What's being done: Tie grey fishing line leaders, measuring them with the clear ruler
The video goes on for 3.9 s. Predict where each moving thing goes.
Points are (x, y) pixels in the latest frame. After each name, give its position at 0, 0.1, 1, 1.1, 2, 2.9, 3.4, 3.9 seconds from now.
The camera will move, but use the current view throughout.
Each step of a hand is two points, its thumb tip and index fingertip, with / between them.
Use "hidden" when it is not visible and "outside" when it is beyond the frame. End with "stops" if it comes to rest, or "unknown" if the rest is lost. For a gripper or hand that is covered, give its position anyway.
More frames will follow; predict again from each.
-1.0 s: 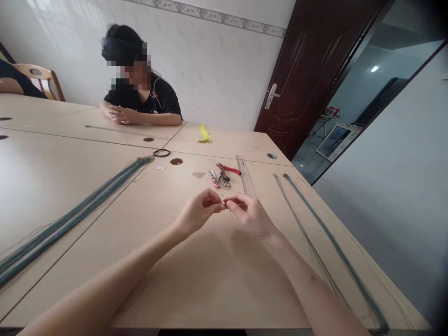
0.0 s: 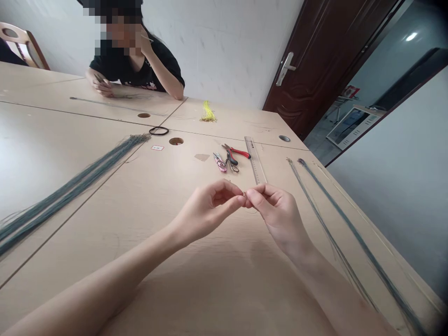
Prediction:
single grey fishing line leader: (244, 196) (243, 196) (236, 208) (236, 208) (237, 206) (237, 207) (235, 212) (235, 214)
left hand: (244, 195)/(244, 201) (244, 196)/(245, 203) (236, 200)/(233, 209) (237, 199)/(234, 209) (240, 199)/(235, 207) (239, 205)/(234, 211) (237, 207)/(232, 214) (238, 209)/(233, 215)
right hand: (246, 190)/(244, 200) (246, 190)/(244, 202) (238, 202)/(231, 208) (238, 202)/(232, 210) (247, 204)/(241, 206) (243, 210)/(240, 217) (238, 211)/(237, 222) (239, 210)/(240, 224)

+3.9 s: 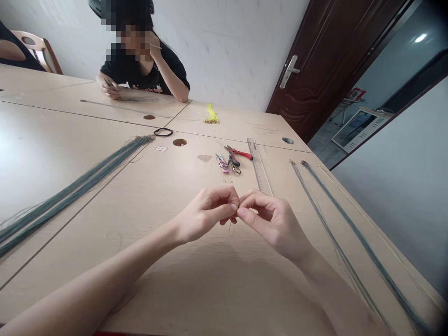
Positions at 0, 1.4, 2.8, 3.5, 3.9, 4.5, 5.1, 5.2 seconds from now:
red-handled pliers: (235, 154) (235, 154) (235, 154) (231, 150) (234, 142) (319, 254) (295, 254) (295, 254)
single grey fishing line leader: (236, 213) (241, 198) (231, 194) (229, 198) (229, 201) (258, 226) (268, 241) (269, 241)
left hand: (239, 208)/(234, 215) (240, 200)/(240, 213) (232, 185)/(232, 197) (234, 187)/(233, 200) (235, 189)/(234, 200) (257, 219)/(257, 236) (267, 237)/(262, 252) (268, 236)/(261, 251)
right hand: (239, 209)/(241, 223) (247, 199)/(244, 204) (256, 202)/(263, 208) (231, 159)/(236, 158) (230, 148)/(234, 150) (297, 260)/(290, 243) (289, 250)/(291, 246) (290, 250)/(290, 245)

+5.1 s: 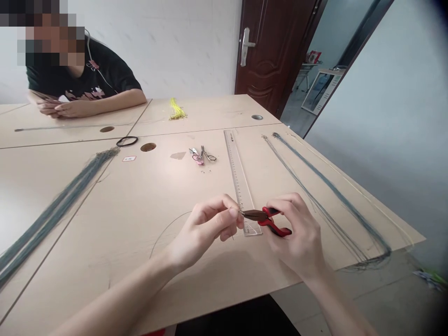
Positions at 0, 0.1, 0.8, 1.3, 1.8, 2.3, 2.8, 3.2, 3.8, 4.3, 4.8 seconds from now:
red-handled pliers: (265, 217) (265, 217) (263, 216) (264, 212) (257, 217) (269, 211) (260, 213) (254, 167) (198, 138) (204, 142) (204, 142)
single grey fishing line leader: (239, 214) (240, 213) (239, 213) (243, 196) (231, 209) (231, 192) (236, 202) (233, 200) (220, 191) (212, 183) (206, 180)
left hand: (238, 210)/(236, 225) (238, 210)/(236, 225) (237, 209)/(234, 225) (231, 240)/(228, 260) (223, 223)/(220, 247) (223, 192)/(225, 204) (236, 199)/(236, 211) (230, 198)/(229, 209) (219, 188)/(219, 197) (211, 180)/(212, 188) (205, 182)/(208, 190)
right hand: (267, 215)/(265, 212) (267, 216)/(264, 211) (264, 218)/(260, 213) (264, 225)/(259, 213) (261, 229)/(254, 218) (266, 221)/(264, 213) (262, 226)/(258, 215) (248, 178)/(253, 178) (198, 143)/(202, 139) (189, 133)/(194, 132) (207, 178)/(206, 184)

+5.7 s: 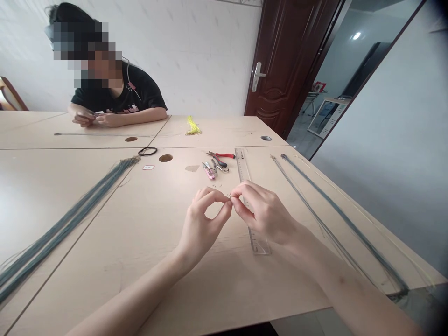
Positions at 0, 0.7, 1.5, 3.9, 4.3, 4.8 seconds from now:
clear plastic ruler: (246, 184) (246, 184) (246, 184) (290, 260) stops
single grey fishing line leader: (230, 199) (231, 194) (232, 200) (244, 235) (246, 241) (248, 244)
left hand: (228, 201)/(230, 209) (223, 196)/(229, 197) (231, 196)/(232, 206) (244, 241)/(248, 249) (244, 249)/(245, 258) (245, 255)/(246, 262)
right hand: (235, 199)/(233, 206) (235, 193)/(232, 198) (234, 194)/(233, 196) (287, 284)/(302, 254) (267, 271)/(266, 240) (285, 256)/(291, 243)

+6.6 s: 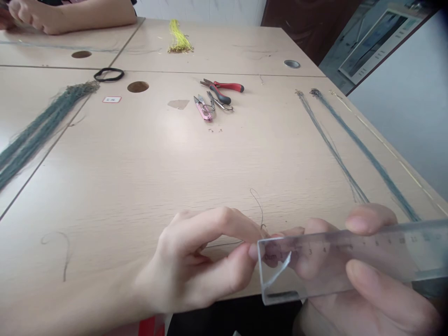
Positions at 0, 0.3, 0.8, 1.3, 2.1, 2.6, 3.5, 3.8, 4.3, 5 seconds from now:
clear plastic ruler: (357, 260) (358, 261) (356, 260) (353, 201) (260, 122) (260, 135) stops
single grey fishing line leader: (262, 225) (263, 225) (262, 225) (233, 177) (230, 181) (243, 192) (243, 190) (246, 199) (250, 210) (253, 216)
left hand: (258, 250)/(261, 261) (256, 249)/(263, 260) (255, 252)/(267, 262) (222, 168)/(229, 182) (225, 173)/(234, 193) (232, 200)/(240, 209) (240, 189)/(238, 208) (236, 202)/(243, 213) (243, 211)/(247, 223) (241, 218)/(245, 233)
right hand: (350, 256)/(362, 231) (352, 266)/(370, 235) (355, 263)/(373, 235) (321, 199)/(295, 214) (259, 135)/(268, 141) (244, 189)/(249, 203) (255, 197)/(250, 203) (260, 194)/(258, 212) (260, 211)/(261, 221) (257, 216)/(265, 239)

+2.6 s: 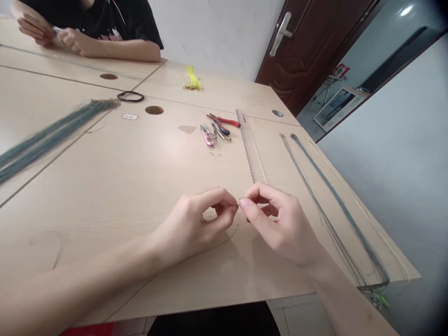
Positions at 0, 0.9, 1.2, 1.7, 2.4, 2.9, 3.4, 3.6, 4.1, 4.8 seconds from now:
single grey fishing line leader: (238, 205) (239, 203) (241, 210) (244, 217) (246, 221) (246, 222) (245, 223) (244, 222) (245, 224) (246, 226)
left hand: (229, 211)/(234, 219) (237, 202)/(235, 215) (233, 211)/(239, 219) (239, 218)/(242, 225) (237, 223)/(240, 232) (239, 224)/(243, 228) (238, 226)/(242, 231) (239, 226)/(243, 231) (236, 226)/(241, 230) (240, 228)/(242, 233)
right hand: (240, 202)/(242, 214) (248, 209)/(244, 212) (252, 206)/(249, 220) (250, 219)/(251, 224) (249, 221)/(254, 237) (248, 222)/(253, 234) (248, 223)/(249, 234) (237, 224)/(241, 225) (249, 224)/(251, 237) (249, 226)/(253, 239)

